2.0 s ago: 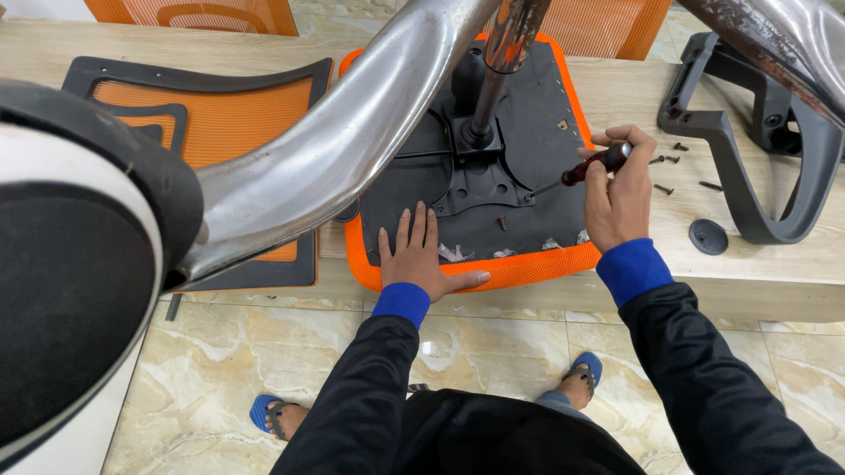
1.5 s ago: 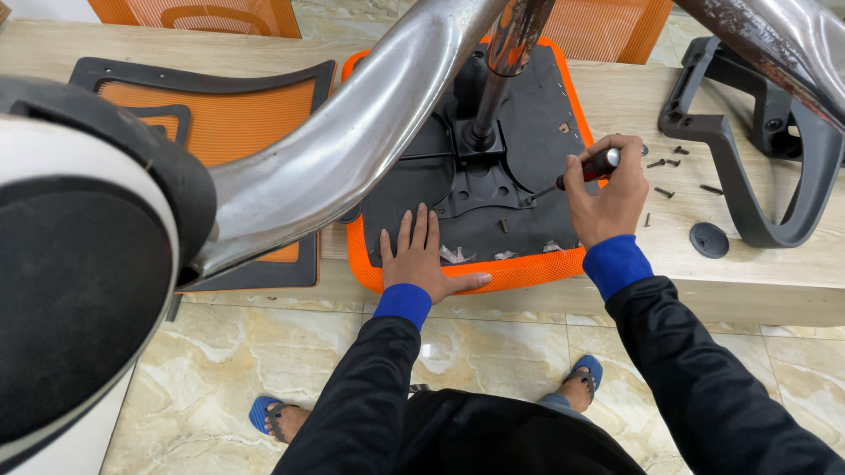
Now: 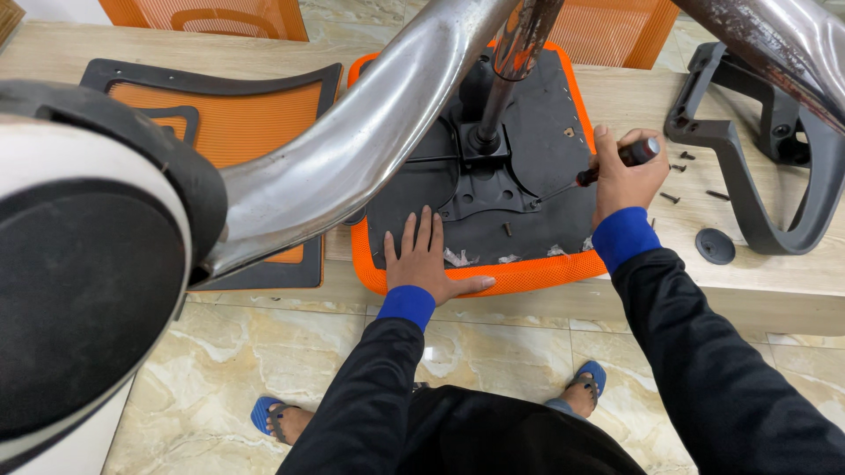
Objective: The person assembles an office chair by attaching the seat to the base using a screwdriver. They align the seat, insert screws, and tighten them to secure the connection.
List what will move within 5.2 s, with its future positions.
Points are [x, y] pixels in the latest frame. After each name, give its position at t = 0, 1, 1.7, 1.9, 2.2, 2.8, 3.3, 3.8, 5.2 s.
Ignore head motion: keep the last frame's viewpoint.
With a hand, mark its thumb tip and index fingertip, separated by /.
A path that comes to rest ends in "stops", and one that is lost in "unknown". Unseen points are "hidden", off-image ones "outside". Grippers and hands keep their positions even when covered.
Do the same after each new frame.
screwdriver with dark red handle: [598, 170] [586, 165] [576, 170] [578, 172] [576, 172] [579, 174] stops
right hand: [596, 131]/[616, 138] [647, 137]/[597, 134] [613, 140]/[589, 145] [617, 136]/[593, 143] [610, 139]/[588, 147] [621, 134]/[592, 138] [619, 137]/[589, 148] [632, 139]/[593, 149] [634, 139]/[605, 147]

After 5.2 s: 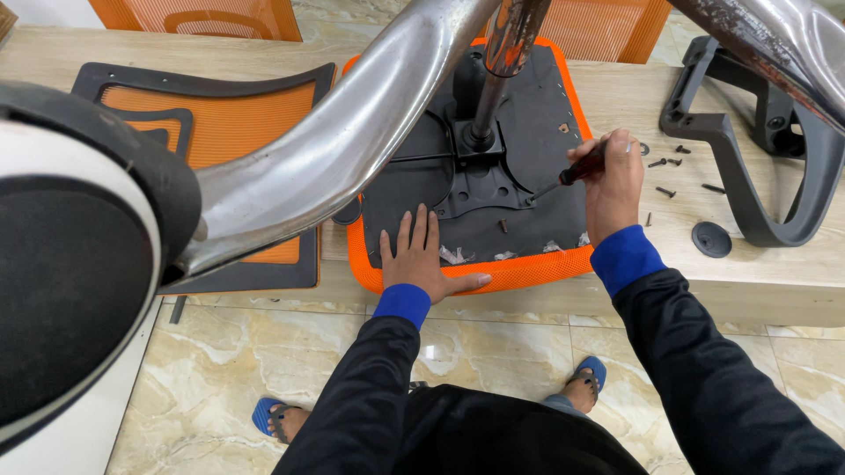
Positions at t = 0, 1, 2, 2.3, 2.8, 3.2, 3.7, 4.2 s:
right hand: [630, 132]/[601, 141] [619, 145]/[595, 155] [612, 149]/[577, 151] [613, 142]/[593, 150] [615, 145]/[592, 155] [652, 147]/[612, 147] [628, 144]/[600, 152] [609, 142]/[582, 150]

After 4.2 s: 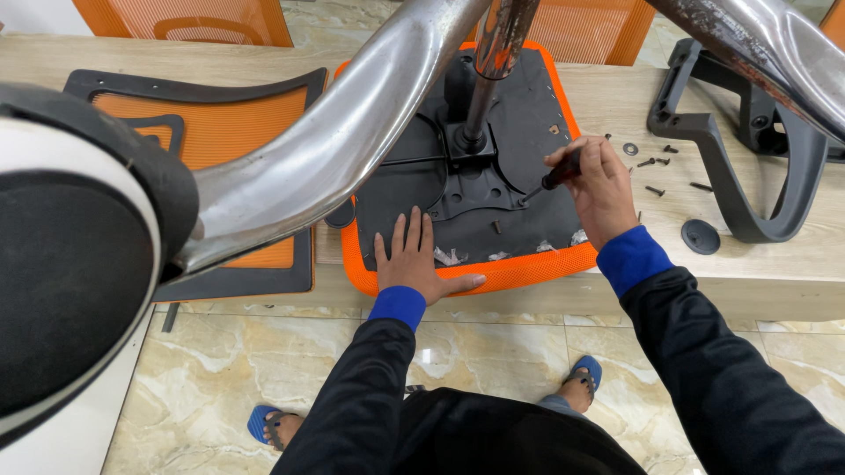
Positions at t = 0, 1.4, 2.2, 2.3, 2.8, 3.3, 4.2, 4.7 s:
right hand: [599, 143]/[573, 151] [554, 171]/[576, 136] [563, 177]/[584, 142] [568, 173]/[594, 141] [573, 169]/[593, 130] [566, 163]/[579, 120] [570, 162]/[589, 116] [573, 162]/[598, 117]

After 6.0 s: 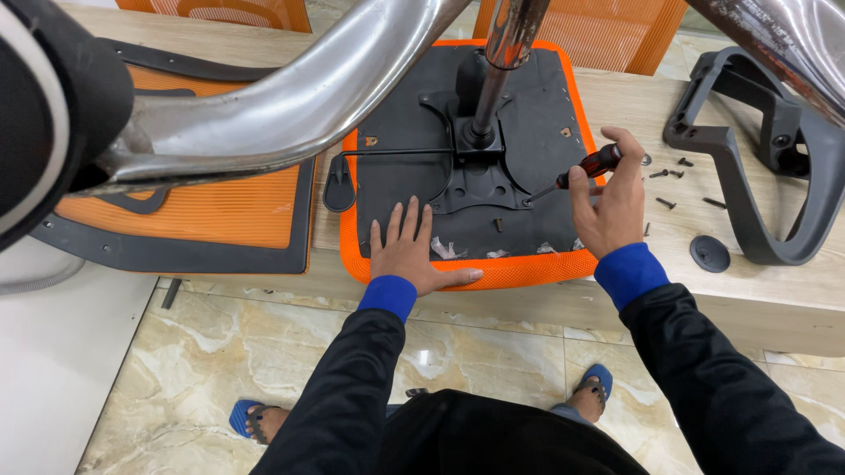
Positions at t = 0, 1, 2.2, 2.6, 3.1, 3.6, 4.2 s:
screwdriver with dark red handle: [578, 173] [585, 171] [460, 156] [425, 118] [421, 143] [421, 140] [416, 103]
left hand: [478, 281]/[426, 206] [477, 281]/[425, 207] [469, 300]/[414, 209] stops
right hand: [576, 172]/[607, 133] [591, 166]/[627, 124] [451, 170]/[462, 166] [423, 128]/[430, 85] [413, 140]/[416, 128] [417, 136]/[420, 131] [412, 107]/[416, 83]

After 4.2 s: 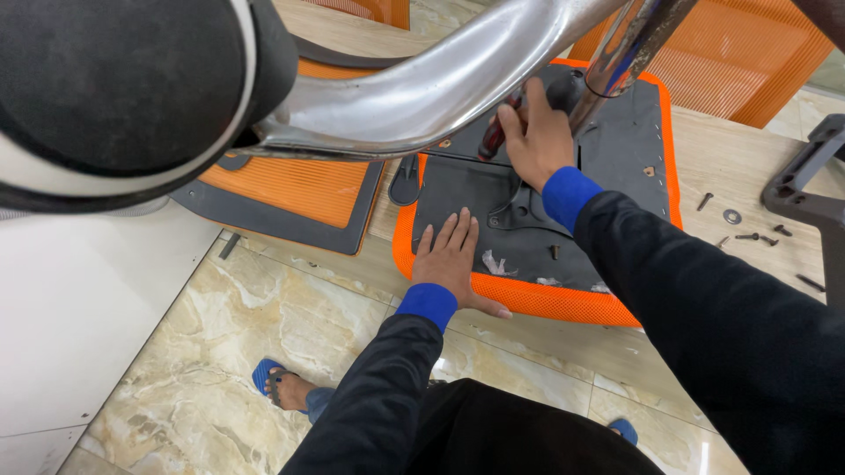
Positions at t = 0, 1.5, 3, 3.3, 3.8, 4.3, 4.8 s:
screwdriver with dark red handle: [503, 119] [488, 175] [574, 200] [605, 260] [559, 238] [560, 237] [553, 245]
dark screw: [553, 252] [553, 252] [553, 252] [553, 252] [549, 250] [551, 253] [529, 262]
left hand: [506, 325]/[473, 218] [507, 327]/[474, 218] [509, 325]/[476, 218] [506, 324]/[478, 220] [504, 326]/[481, 219] [502, 323]/[481, 221] [512, 286]/[505, 250]
right hand: [498, 122]/[507, 99] [485, 165]/[494, 146] [560, 214]/[572, 204] [591, 241]/[588, 248] [543, 257]/[562, 242] [548, 261]/[561, 250] [528, 265]/[537, 255]

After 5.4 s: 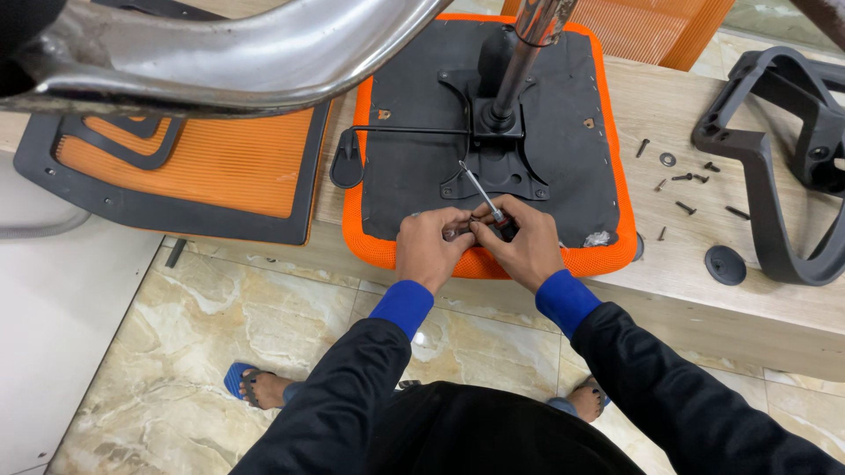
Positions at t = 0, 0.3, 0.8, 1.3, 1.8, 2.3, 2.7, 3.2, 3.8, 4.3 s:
screwdriver with dark red handle: [492, 207] [494, 211] [557, 203] [547, 207] [549, 206] [549, 209] [536, 213] [648, 210] [596, 200] [546, 195]
dark screw: [466, 223] [468, 222] [441, 189] [446, 186] [455, 190] [450, 192] [455, 188] hidden hidden hidden
left hand: [472, 236]/[466, 214] [474, 225]/[463, 214] [441, 192]/[436, 182] [444, 188]/[439, 183] [453, 190]/[440, 184] [449, 194]/[439, 187] [453, 190]/[443, 190] [452, 203]/[446, 177] [451, 210]/[453, 179] [449, 210]/[448, 178]
right hand: [474, 224]/[479, 214] [477, 223]/[477, 211] [531, 203]/[536, 204] [527, 217]/[533, 216] [529, 217]/[535, 217] [528, 219]/[535, 219] [523, 214]/[516, 213] [638, 194]/[640, 190] [594, 174]/[593, 176] [542, 219]/[550, 185]

